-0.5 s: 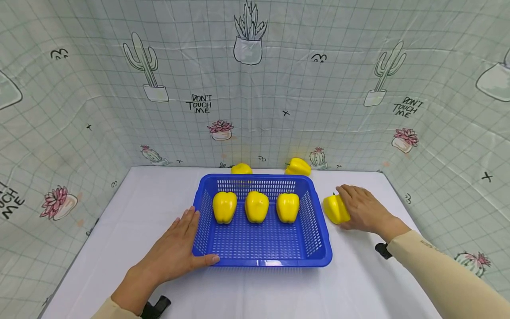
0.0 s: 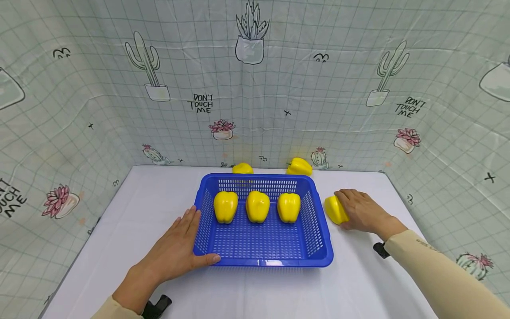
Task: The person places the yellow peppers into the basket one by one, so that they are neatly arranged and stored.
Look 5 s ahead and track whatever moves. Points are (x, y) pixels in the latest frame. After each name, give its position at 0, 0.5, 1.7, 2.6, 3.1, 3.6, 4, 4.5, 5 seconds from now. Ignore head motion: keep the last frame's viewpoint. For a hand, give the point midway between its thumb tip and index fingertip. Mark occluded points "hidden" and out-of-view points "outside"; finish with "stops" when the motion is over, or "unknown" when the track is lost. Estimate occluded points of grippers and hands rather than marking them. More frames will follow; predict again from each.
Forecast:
yellow bell pepper: (335, 209) (337, 206) (327, 185) (261, 189) (239, 210) (225, 227) (221, 235) (218, 237) (217, 237)
right hand: (338, 209) (339, 206) (330, 186) (266, 190) (242, 210) (228, 226) (224, 234) stops

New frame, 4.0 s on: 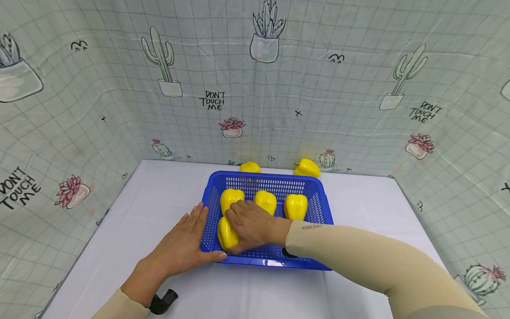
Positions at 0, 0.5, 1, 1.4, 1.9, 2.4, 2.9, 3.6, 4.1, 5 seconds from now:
right hand: (231, 232) (228, 234) (228, 234) (229, 234) (230, 233) (243, 207) (292, 170) (312, 161) (308, 168) (315, 170)

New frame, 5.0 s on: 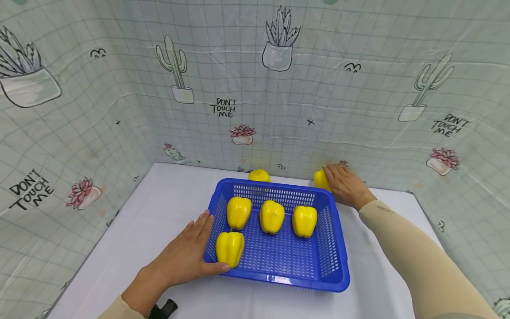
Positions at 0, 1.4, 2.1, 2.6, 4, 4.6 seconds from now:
yellow bell pepper: (322, 180) (351, 180) (342, 175) (319, 184) (269, 237) (266, 249)
right hand: (327, 180) (355, 183) (346, 176) (322, 186) (270, 235) (268, 247)

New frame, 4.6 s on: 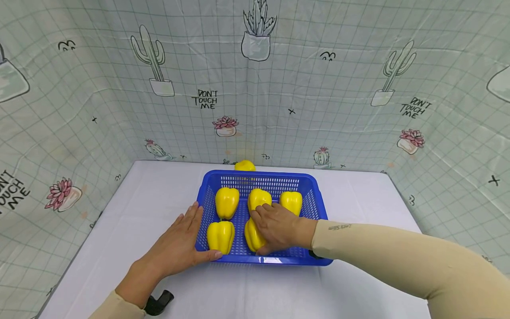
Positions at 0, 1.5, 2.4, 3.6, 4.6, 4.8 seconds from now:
yellow bell pepper: (255, 235) (262, 237) (273, 239) stops
right hand: (257, 234) (260, 221) (313, 212) (320, 233) (324, 236) (326, 237)

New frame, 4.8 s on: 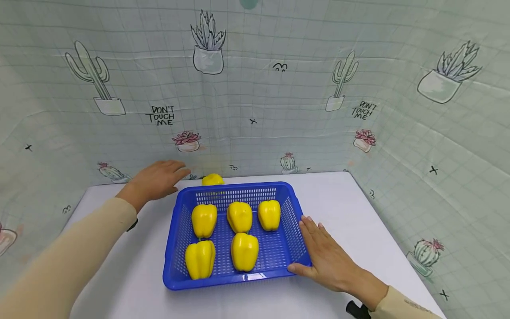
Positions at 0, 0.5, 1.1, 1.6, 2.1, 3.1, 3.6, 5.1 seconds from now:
yellow bell pepper: (213, 180) (214, 181) (210, 182) (188, 181) (161, 193) (156, 233) (155, 231) (153, 226)
left hand: (187, 180) (215, 179) (212, 179) (188, 184) (165, 195) (163, 223) (158, 232) (153, 226)

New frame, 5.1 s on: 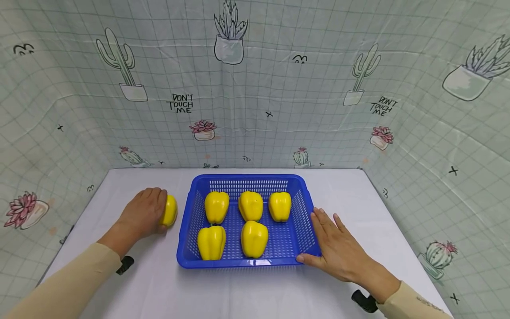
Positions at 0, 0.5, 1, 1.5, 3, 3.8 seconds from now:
yellow bell pepper: (169, 210) (177, 190) (230, 190) (285, 222) (294, 236) (295, 239)
left hand: (168, 211) (176, 191) (231, 191) (285, 222) (296, 233) (296, 234)

